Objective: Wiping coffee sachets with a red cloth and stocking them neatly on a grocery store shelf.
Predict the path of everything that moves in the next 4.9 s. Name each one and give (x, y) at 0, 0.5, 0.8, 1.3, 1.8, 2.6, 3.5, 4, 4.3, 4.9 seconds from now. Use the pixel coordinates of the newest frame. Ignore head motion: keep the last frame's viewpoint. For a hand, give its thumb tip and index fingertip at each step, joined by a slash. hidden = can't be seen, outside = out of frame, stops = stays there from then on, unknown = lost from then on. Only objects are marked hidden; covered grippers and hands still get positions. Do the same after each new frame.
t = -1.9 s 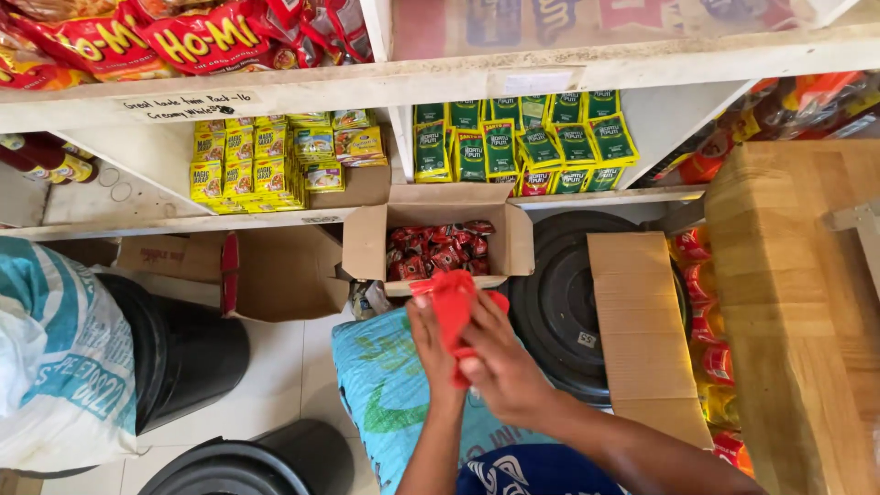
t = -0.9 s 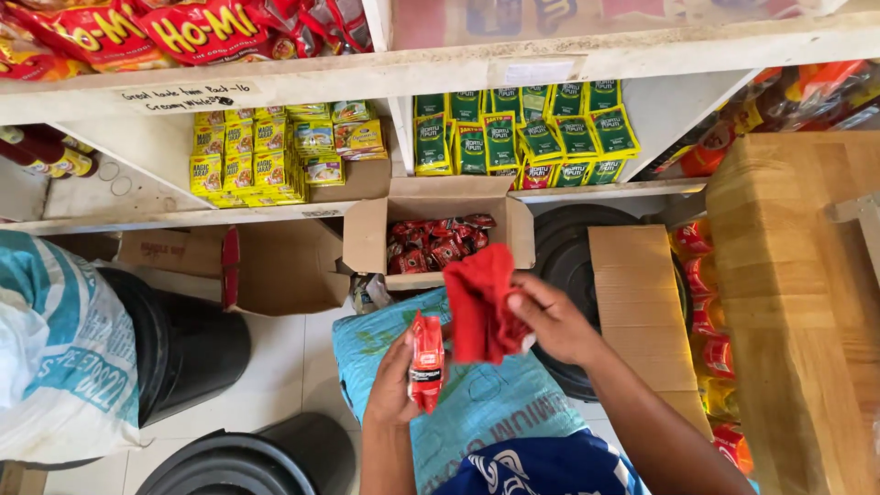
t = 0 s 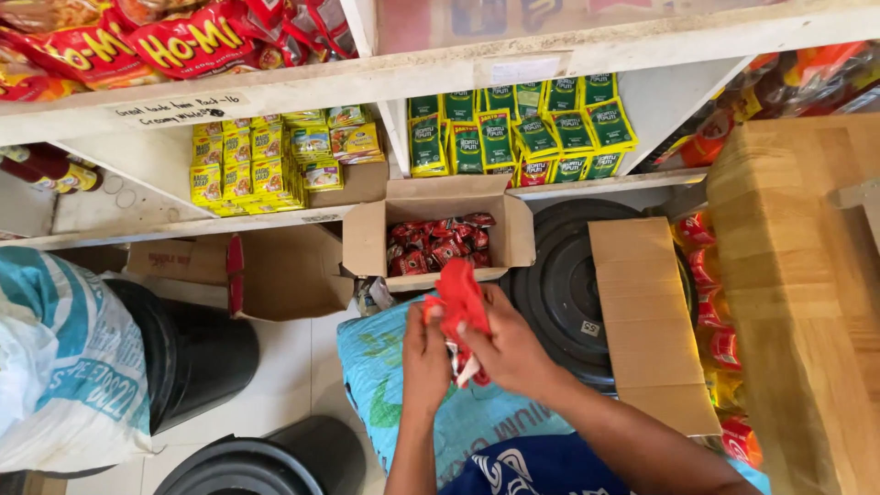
red cloth: (462, 305) (466, 375) (463, 324) (444, 295) (476, 279) (455, 284) (513, 276) (546, 309) (505, 285) (498, 347)
red coffee sachet: (452, 355) (413, 308) (421, 302) (446, 320) (473, 339) hidden (496, 340) (466, 322) (478, 308) (449, 277)
left hand: (434, 313)/(445, 311) (390, 296)/(407, 289) (398, 301)/(419, 297) (434, 310)/(446, 295) (474, 306)/(488, 307) (423, 292)/(443, 266) (486, 330)/(500, 315) (464, 320)/(461, 304) (489, 318)/(489, 297) (438, 278)/(443, 258)
right hand: (462, 334)/(452, 305) (468, 391)/(453, 372) (463, 363)/(457, 323) (448, 333)/(440, 303) (462, 298)/(481, 297) (461, 329)/(452, 285) (514, 272)/(504, 266) (553, 324)/(543, 324) (504, 308)/(515, 264) (503, 347)/(497, 338)

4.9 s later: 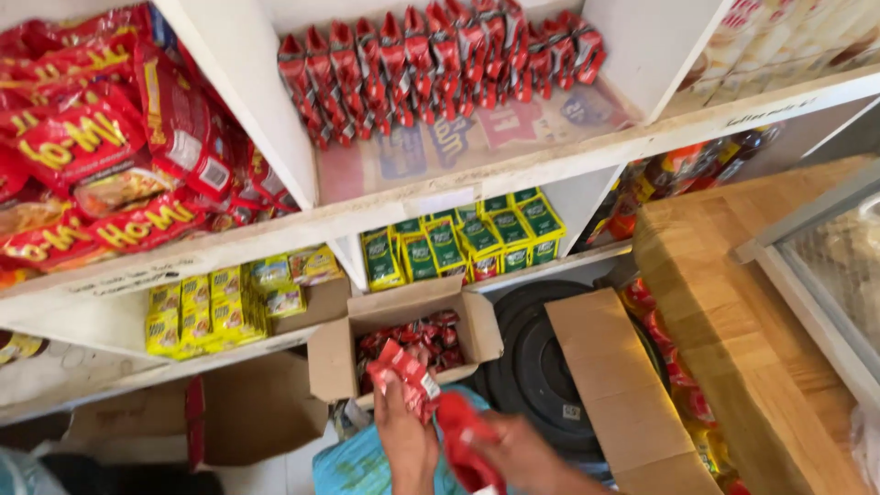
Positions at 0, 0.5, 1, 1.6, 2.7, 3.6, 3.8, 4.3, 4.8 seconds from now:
red cloth: (467, 440) (440, 415) (463, 375) (468, 382) (432, 385) (450, 449) (472, 384) (459, 342) (419, 371)
red coffee sachet: (406, 378) (395, 366) (411, 370) (411, 375) hidden (388, 389) (392, 385) (428, 407) (452, 428)
left hand: (394, 382)/(396, 361) (385, 373)/(401, 348) (412, 375)/(418, 360) (389, 382)/(405, 371) (413, 393)/(413, 365) (356, 390)/(371, 378) (382, 387)/(373, 377) (420, 402)/(417, 386) (416, 405)/(465, 426)
right hand: (472, 439)/(465, 429) (455, 427)/(444, 414) (456, 404)/(453, 372) (466, 402)/(464, 368) (440, 404)/(430, 368) (463, 442)/(449, 424) (480, 406)/(466, 397) (478, 326)/(461, 330) (422, 387)/(428, 379)

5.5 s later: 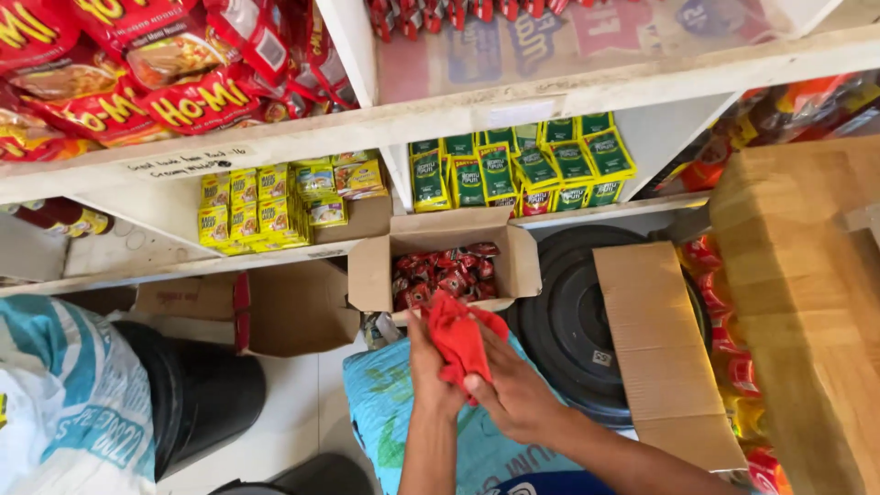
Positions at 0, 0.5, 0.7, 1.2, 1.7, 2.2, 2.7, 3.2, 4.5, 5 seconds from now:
red cloth: (459, 338) (507, 342) (471, 353) (416, 362) (443, 335) (490, 315) (483, 348) (513, 343) (510, 387) (475, 347)
red coffee sachet: (456, 351) (434, 335) (436, 351) (442, 348) (447, 344) (453, 341) (442, 334) (456, 340) (436, 337) (433, 338)
left hand: (411, 322)/(452, 306) (415, 318)/(428, 303) (417, 330)/(435, 314) (362, 355)/(402, 334) (437, 337)/(437, 321) (418, 317)/(434, 306) (429, 328)/(432, 327) (423, 327)/(440, 307) (387, 319)/(413, 292) (399, 322)/(432, 289)
right hand: (471, 375)/(457, 333) (512, 358)/(501, 337) (485, 378)/(472, 348) (434, 390)/(413, 354) (453, 363)/(442, 336) (494, 340)/(483, 314) (477, 369)/(477, 354) (501, 341)/(495, 315) (515, 398)/(515, 413) (472, 381)/(466, 344)

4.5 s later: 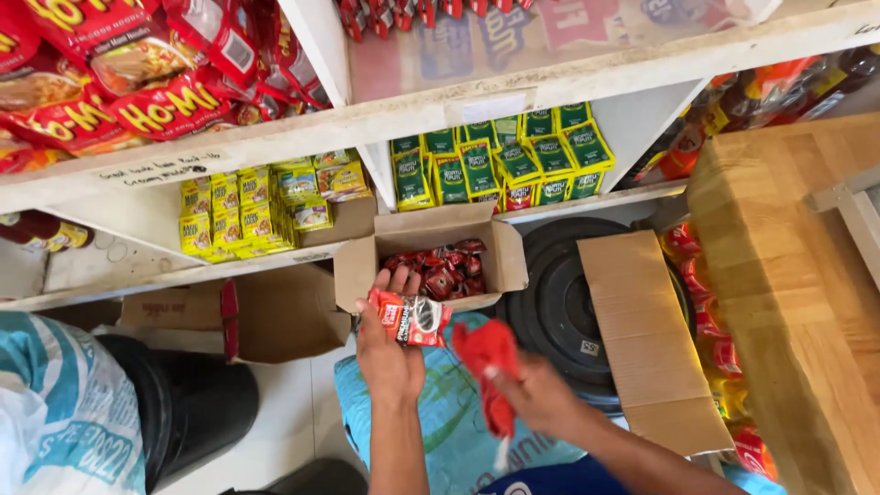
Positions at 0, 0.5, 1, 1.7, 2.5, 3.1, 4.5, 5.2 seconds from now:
red cloth: (488, 363) (450, 326) (491, 321) (450, 301) (528, 314) (572, 312) hidden hidden
red coffee sachet: (411, 318) (408, 319) (434, 309) (459, 300) (488, 291) (498, 289) (634, 34) outside
left hand: (360, 303)/(387, 274) (371, 304)/(405, 269) (392, 312)/(393, 293) (425, 308)/(431, 273) (518, 316)/(454, 266) (479, 273)/(493, 263) (578, 3)/outside outside
right hand: (494, 374)/(494, 388) (448, 360)/(441, 323) (473, 344)/(466, 318) (457, 327)/(446, 308) (523, 317)/(515, 296) (567, 313)/(568, 315) (658, 84)/(652, 77) outside

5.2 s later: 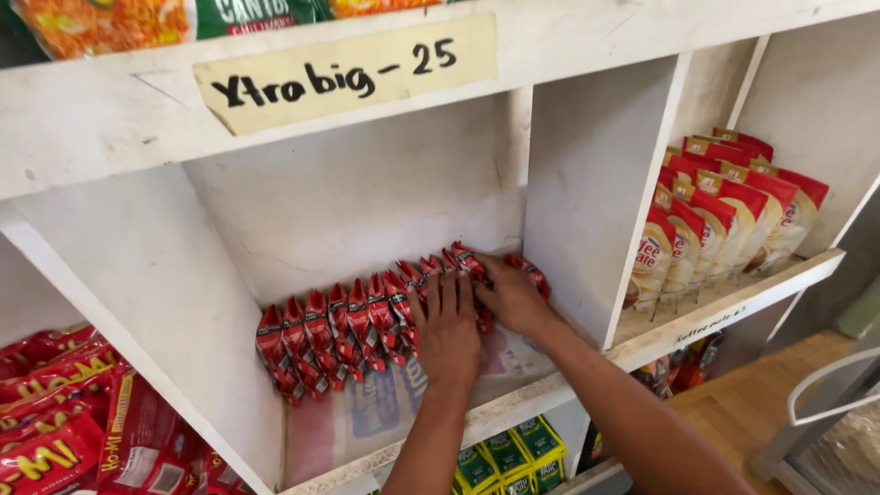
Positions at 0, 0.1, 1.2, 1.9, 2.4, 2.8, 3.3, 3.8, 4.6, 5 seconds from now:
red coffee sachet: (469, 263) (466, 264) (471, 269) (468, 271) (473, 270) (475, 272) (479, 272) (483, 273) (487, 272) (491, 269)
left hand: (465, 305)/(465, 270) (464, 304)/(463, 272) (465, 304)/(461, 278) (465, 306)/(465, 278) (465, 306)/(466, 283) (444, 283)/(434, 266) (440, 287)/(410, 266) (448, 287)/(413, 264) (424, 294)/(388, 275) (425, 390)/(430, 380)
right hand: (477, 289)/(475, 255) (479, 295)/(472, 259) (474, 295)/(482, 248) (479, 298)/(472, 250) (481, 303)/(486, 243) (475, 309)/(483, 243) (477, 307)/(492, 240) (471, 307)/(498, 237) (470, 303)/(504, 232) (506, 276)/(506, 238)

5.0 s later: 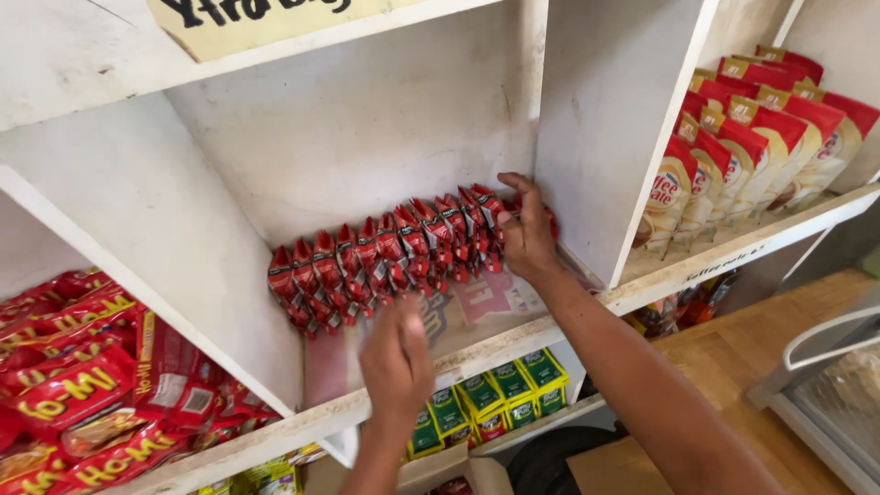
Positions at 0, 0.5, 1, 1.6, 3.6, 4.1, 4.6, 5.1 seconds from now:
red cloth: hidden outside (575, 482) outside outside outside outside outside
red coffee sachet: hidden hidden hidden hidden (422, 470) outside hidden hidden
right hand: (505, 216)/(507, 176) (565, 465)/(562, 450) outside/(593, 480) outside unknown

